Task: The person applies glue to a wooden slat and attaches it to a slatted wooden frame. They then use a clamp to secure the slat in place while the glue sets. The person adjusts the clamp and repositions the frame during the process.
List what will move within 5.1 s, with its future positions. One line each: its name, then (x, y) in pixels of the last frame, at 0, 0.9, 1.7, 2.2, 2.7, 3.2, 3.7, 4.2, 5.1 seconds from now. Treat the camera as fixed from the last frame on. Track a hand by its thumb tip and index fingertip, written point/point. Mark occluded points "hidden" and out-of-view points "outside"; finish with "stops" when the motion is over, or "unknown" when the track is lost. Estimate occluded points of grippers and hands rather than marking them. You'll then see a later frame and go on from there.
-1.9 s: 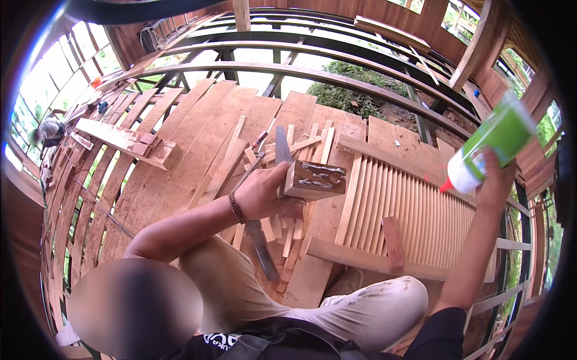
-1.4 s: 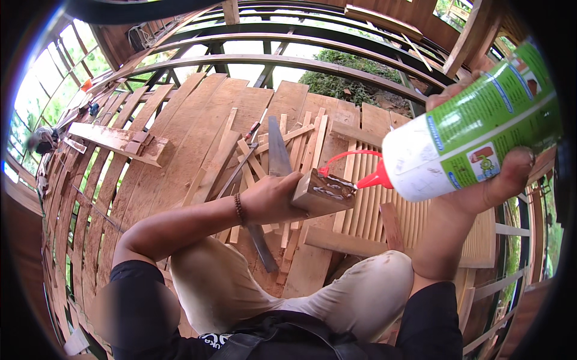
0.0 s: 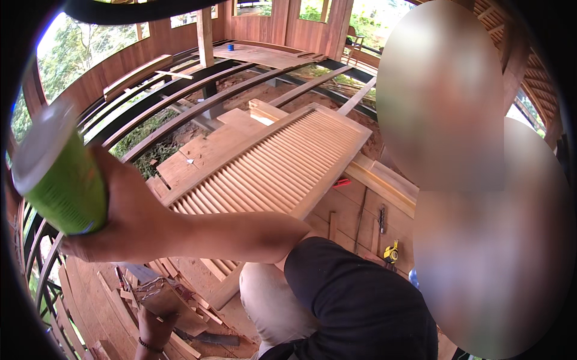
green and white glue bottle: (65, 175) (110, 195) (100, 203) (102, 202) (85, 222) (84, 222) (92, 212) (98, 198) (75, 244)
wide wooden slat: (170, 304) (180, 283) (181, 283) (179, 282) (175, 282) (174, 282) (168, 281) (165, 281) (172, 284)
left hand: (177, 316)/(163, 300) (186, 307)/(166, 287) (190, 307)/(167, 290) (189, 307)/(166, 288) (185, 307)/(162, 289) (183, 304)/(164, 287) (179, 304)/(160, 287) (177, 303)/(159, 287) (183, 303)/(160, 290)
right hand: (74, 240)/(68, 151) (100, 183)/(90, 158) (87, 227)/(87, 155) (101, 237)/(96, 157) (92, 260)/(71, 180) (107, 286)/(76, 194) (93, 248)/(80, 170) (106, 234)/(93, 155) (82, 288)/(60, 201)

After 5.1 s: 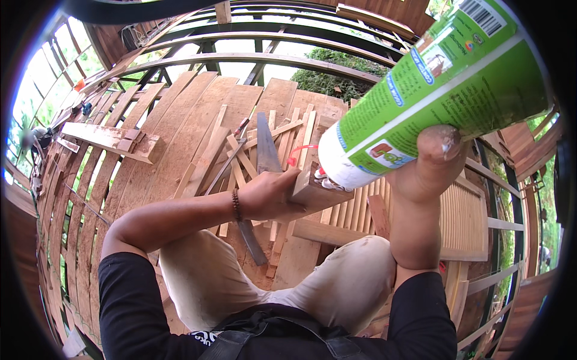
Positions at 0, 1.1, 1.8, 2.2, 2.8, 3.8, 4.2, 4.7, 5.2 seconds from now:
green and white glue bottle: (428, 103) (450, 99) (473, 120) (470, 126) (465, 124) (456, 112) (456, 113) (430, 108) (469, 112)
wide wooden slat: (312, 191) (294, 179) (313, 147) (309, 162) (311, 166) (306, 161) (304, 161) (292, 155) (277, 155)
left hand: (300, 211)/(296, 182) (295, 183)/(291, 157) (256, 125)/(272, 114) (256, 147)/(272, 137) (261, 151)/(276, 141) (256, 151)/(271, 140) (254, 152)/(269, 139) (244, 153)/(257, 137) (219, 146)/(234, 125)
right hand: (423, 142)/(413, 52) (502, 110)/(481, 62) (522, 146)/(501, 77) (515, 157)/(496, 84) (497, 156)/(486, 91) (492, 140)/(470, 74) (475, 136)/(474, 79) (469, 122)/(446, 71) (452, 104)/(474, 93)

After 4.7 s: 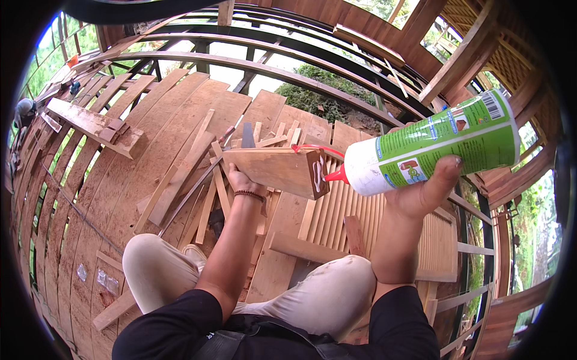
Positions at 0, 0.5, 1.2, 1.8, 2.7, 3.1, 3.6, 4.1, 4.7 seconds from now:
green and white glue bottle: (426, 148) (455, 150) (394, 304) (388, 298) (383, 286) (389, 286) (392, 282) stops
wide wooden slat: (277, 170) (263, 168) (271, 179) (275, 187) (263, 189) (273, 180) (283, 183) (288, 187) (290, 188)
left hand: (230, 162)/(244, 147) (207, 151)/(225, 132) (266, 129)/(262, 139) (280, 145)/(275, 152) (264, 147)/(262, 155) (273, 139)/(270, 148) (284, 145)/(280, 153) (291, 151)/(285, 160) (295, 154)/(286, 165)
right hand: (458, 164)/(443, 116) (442, 143)/(462, 134) (379, 307)/(381, 301) (376, 296)/(377, 295) (361, 289)/(362, 290) (364, 289)/(368, 289) (327, 244)/(331, 244) (312, 243)/(315, 244) (312, 243)/(316, 244)

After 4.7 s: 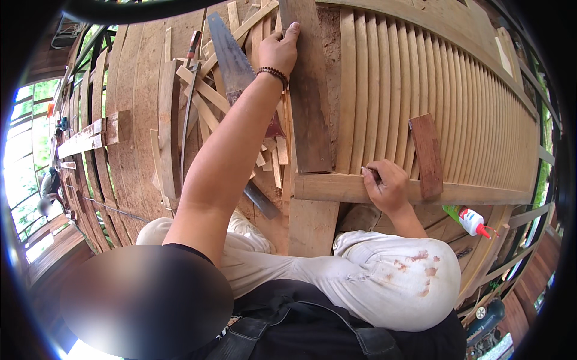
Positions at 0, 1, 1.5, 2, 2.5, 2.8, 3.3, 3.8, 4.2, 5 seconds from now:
wide wooden slat: (308, 85) (317, 85) (319, 84) (318, 86) (311, 101) stops
long metal bar clamp: (187, 112) (187, 112) (187, 112) (187, 112) (187, 112) (187, 112) (184, 127) (133, 114) (203, 87) (254, 87)
left hand: (297, 23)/(294, 42) (314, 35)/(309, 47) (317, 37)/(307, 48) (317, 44)/(305, 60) (316, 70)/(303, 79) (197, 114)/(190, 113) (186, 157)/(186, 158) (135, 107)/(151, 110) (198, 59)/(214, 65) (254, 71)/(265, 78)
right hand: (366, 171)/(371, 171) (335, 165)/(342, 141) (334, 161)/(342, 134) (337, 161)/(344, 134) (342, 157)/(347, 129) (367, 149)/(371, 151) (381, 157)/(386, 153) (366, 97)/(377, 80) (363, 110)/(369, 99) (352, 121)/(359, 111)

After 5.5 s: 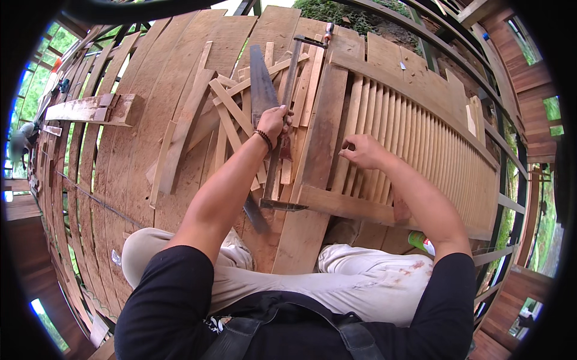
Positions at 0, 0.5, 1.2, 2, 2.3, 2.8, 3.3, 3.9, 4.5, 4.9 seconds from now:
long metal bar clamp: (282, 117) (318, 111) (363, 123) (370, 136) (372, 136) (367, 134) (378, 133) (371, 104) (377, 144) (363, 158)
left hand: (284, 105)/(291, 114) (326, 101)/(331, 107) (371, 123)/(375, 125) (325, 144)/(322, 145) (304, 138)/(302, 141) (347, 165)/(343, 160) (375, 176)/(368, 183) (303, 35)/(306, 31) (368, 174)/(362, 177) (367, 172)/(368, 177)
right hand: (342, 153)/(347, 149) (353, 116)/(353, 124) (368, 108)/(366, 120) (372, 122)/(374, 129) (374, 125)/(373, 130) (371, 122)/(371, 128) (389, 108)/(390, 108) (425, 169)/(430, 173) (376, 178)/(369, 186) (364, 184)/(354, 189)

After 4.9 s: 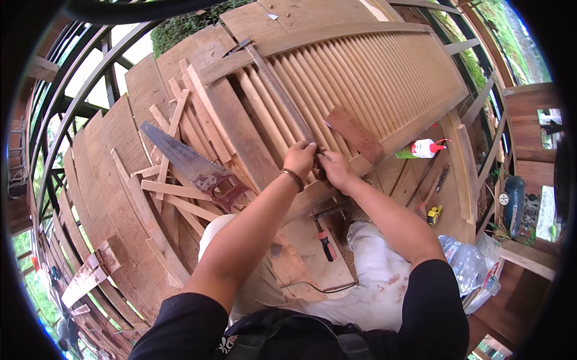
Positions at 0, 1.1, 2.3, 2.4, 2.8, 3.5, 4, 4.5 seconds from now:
long metal bar clamp: (302, 130) (302, 131) (298, 130) (293, 123) (299, 120) (299, 136) stops
reddish-brown wood block: (354, 135) (359, 146) hidden hidden hidden hidden hidden hidden
left hand: (314, 142)/(318, 145) (296, 118)/(306, 128) (290, 118)/(303, 132) (291, 119)/(303, 132) (299, 119)/(311, 132) (291, 118)/(304, 133) stops
right hand: (319, 157)/(315, 166) (374, 161)/(376, 143) (360, 200)/(357, 195) (351, 202)/(349, 196) (322, 232)/(326, 224) (320, 234)/(322, 228) (320, 240)/(321, 233) (339, 198)/(331, 189)

